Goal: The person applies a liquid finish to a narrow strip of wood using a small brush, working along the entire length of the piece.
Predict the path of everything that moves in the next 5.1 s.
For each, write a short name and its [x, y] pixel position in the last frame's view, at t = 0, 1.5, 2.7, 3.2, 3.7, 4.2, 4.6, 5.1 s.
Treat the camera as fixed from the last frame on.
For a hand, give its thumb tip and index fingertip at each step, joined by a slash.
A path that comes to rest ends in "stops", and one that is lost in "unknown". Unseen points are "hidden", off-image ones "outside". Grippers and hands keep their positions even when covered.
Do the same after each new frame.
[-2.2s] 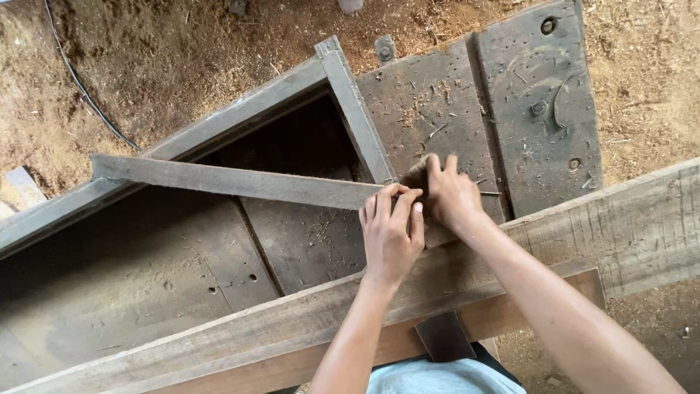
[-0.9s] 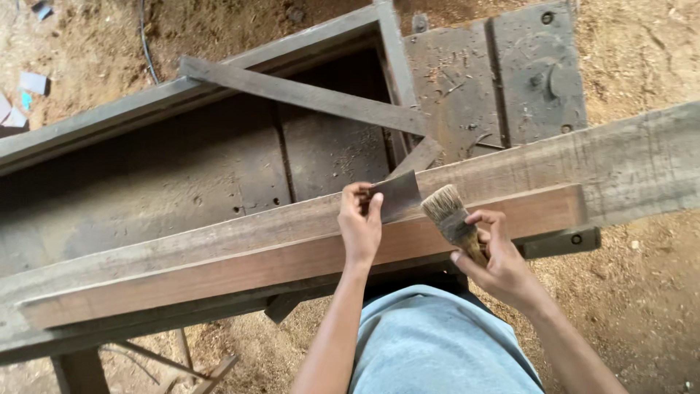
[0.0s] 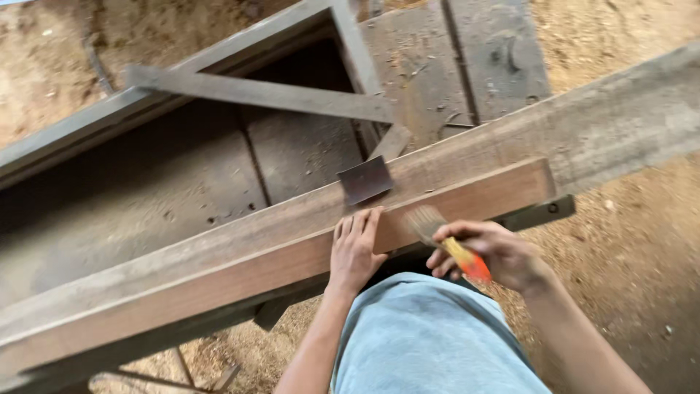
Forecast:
paintbrush with orange-tipped handle: [448, 243] [472, 241] [470, 244] [476, 223] [486, 249] [486, 259] [414, 268] [365, 288]
narrow reddish wood strip: [282, 269] [254, 291] [268, 291] [264, 291] [258, 292] [224, 299] stops
left hand: [381, 255]/[376, 207] [374, 274]/[370, 225] [374, 271]/[371, 222] [374, 270]/[372, 222] [377, 268]/[375, 218] [346, 277]/[332, 231] [334, 281]/[305, 237] [310, 289]/[285, 242]
right hand: [455, 246]/[430, 240] [468, 242]/[464, 241] [475, 245]/[474, 242] [501, 207]/[499, 226] [503, 244]/[487, 243] [460, 265]/[462, 257] [413, 276]/[413, 275] [372, 291]/[362, 270]

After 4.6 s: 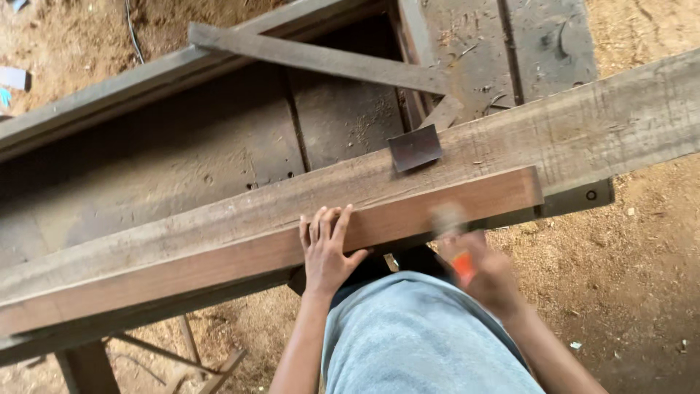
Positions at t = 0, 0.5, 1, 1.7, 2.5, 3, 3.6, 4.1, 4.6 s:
paintbrush with orange-tipped handle: [455, 243] [410, 254] [395, 242] [325, 270] [343, 283] [365, 256] [330, 273] [358, 251] [303, 289]
narrow reddish wood strip: [273, 252] [276, 252] [261, 257] [272, 254] [267, 253] [289, 250] [285, 254] [287, 253] [279, 255]
left hand: [371, 254]/[349, 205] [347, 260]/[328, 210] [332, 258]/[315, 213] [339, 259]/[314, 211] [321, 263]/[305, 215] [335, 260]/[319, 215] [303, 273]/[292, 227] [291, 274]/[280, 230] [289, 273]/[278, 228]
right hand: [454, 251]/[452, 251] [416, 258]/[410, 235] [392, 249]/[394, 239] [337, 269]/[322, 256] [359, 281]/[346, 266] [362, 276]/[356, 259] [334, 277]/[328, 267] [337, 269]/[330, 258] [313, 295]/[298, 282]

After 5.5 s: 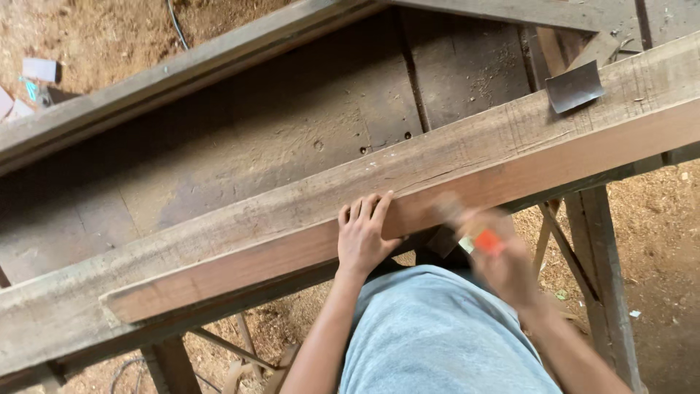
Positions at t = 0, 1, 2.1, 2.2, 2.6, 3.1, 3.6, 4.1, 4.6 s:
paintbrush with orange-tipped handle: [468, 223] [475, 209] [395, 248] [409, 219] [407, 221] [420, 239] [503, 215] [415, 256] [406, 226]
narrow reddish wood strip: [421, 210] [417, 211] [411, 208] [411, 209] [407, 213] [429, 208] [440, 204] [439, 203] [404, 214]
left hand: [400, 240]/[388, 193] [400, 240]/[389, 193] [359, 250]/[334, 207] [357, 250]/[337, 207] [360, 251]/[342, 207] [397, 250]/[388, 202] [370, 216]/[368, 199] [359, 226]/[357, 207] [304, 238]/[300, 224]
right hand: [457, 237]/[453, 232] [452, 220]/[449, 215] [397, 254]/[391, 241] [402, 233]/[400, 221] [406, 226]/[408, 217] [428, 236]/[425, 237] [488, 219]/[484, 218] [425, 263]/[423, 253] [395, 237]/[394, 226]

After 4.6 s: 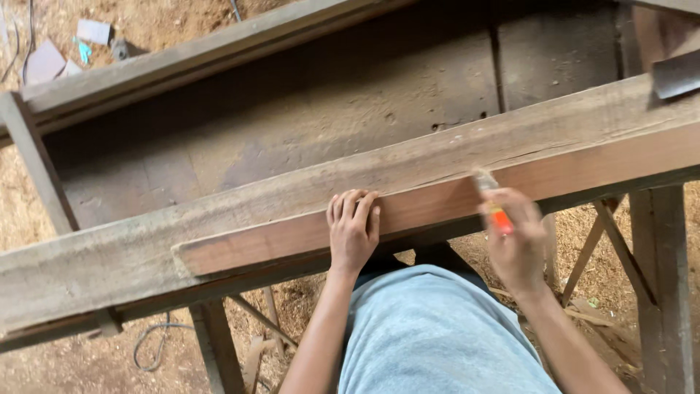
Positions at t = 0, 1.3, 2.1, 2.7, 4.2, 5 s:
paintbrush with orange-tipped handle: [492, 201] [389, 243] [354, 248] [330, 265] [303, 252] [210, 269]
narrow reddish wood strip: [487, 190] [461, 196] [441, 202] [421, 209] [371, 221] [322, 233]
left hand: [376, 208]/[373, 194] [328, 205]/[327, 201] [306, 220]/[300, 209] [301, 233]/[303, 220] [233, 247]/[234, 234] [176, 257]/[176, 246]
right hand: [478, 213]/[479, 201] [396, 258]/[384, 241] [359, 259]/[351, 240] [331, 270]/[327, 257] [295, 265]/[291, 256] [210, 283]/[205, 273]

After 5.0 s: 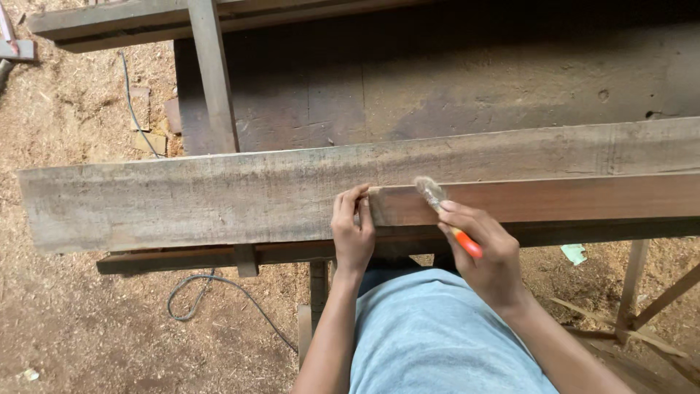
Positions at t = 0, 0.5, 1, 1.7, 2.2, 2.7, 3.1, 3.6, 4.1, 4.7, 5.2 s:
paintbrush with orange-tipped handle: [447, 217] [399, 220] [386, 222] [411, 275] [479, 224] [498, 225] [423, 230] [459, 210] [519, 246] [517, 228] [403, 216]
narrow reddish wood strip: [612, 198] [587, 199] [569, 201] [616, 198] [654, 198] [680, 198] [608, 192] [620, 197] [588, 207] [578, 210] [526, 223]
left hand: [365, 199]/[366, 187] [345, 198]/[356, 189] [336, 201]/[350, 194] [375, 205]/[363, 181] [428, 231]/[420, 182] [406, 231]/[409, 179] [381, 236]/[370, 177] [433, 217]/[424, 171] [417, 230]/[420, 181] [414, 210]/[426, 196] [364, 245]/[325, 198]
right hand: [441, 233]/[443, 221] [410, 239]/[394, 226] [397, 237]/[382, 230] [430, 283]/[413, 264] [478, 238]/[477, 230] [477, 235]/[484, 219] [430, 241]/[429, 228] [455, 223]/[461, 210] [504, 250]/[511, 241] [511, 232]/[525, 224] [399, 223]/[397, 214]

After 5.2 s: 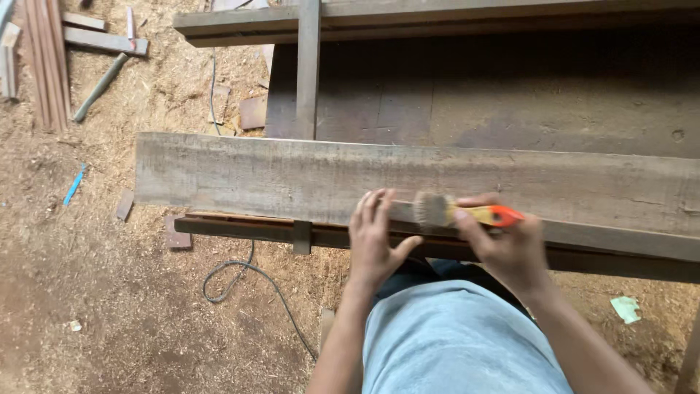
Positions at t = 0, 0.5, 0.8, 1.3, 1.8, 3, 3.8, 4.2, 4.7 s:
paintbrush with orange-tipped handle: [467, 214] [442, 224] [483, 234] [497, 245] [501, 259] [610, 270] outside outside outside
narrow reddish wood strip: [591, 238] [593, 236] [621, 237] [638, 247] [610, 245] [661, 253] outside outside outside
left hand: [421, 241]/[394, 190] [408, 234]/[398, 192] [434, 242]/[434, 201] [456, 239]/[448, 212] [400, 243]/[403, 213] [521, 256]/[528, 219] [610, 261]/[619, 225] [671, 272]/[684, 234] outside
right hand: [463, 220]/[462, 212] [442, 229]/[445, 223] [479, 235]/[481, 232] [496, 247]/[497, 245] [486, 257]/[488, 257] [609, 269]/[601, 266] outside outside outside

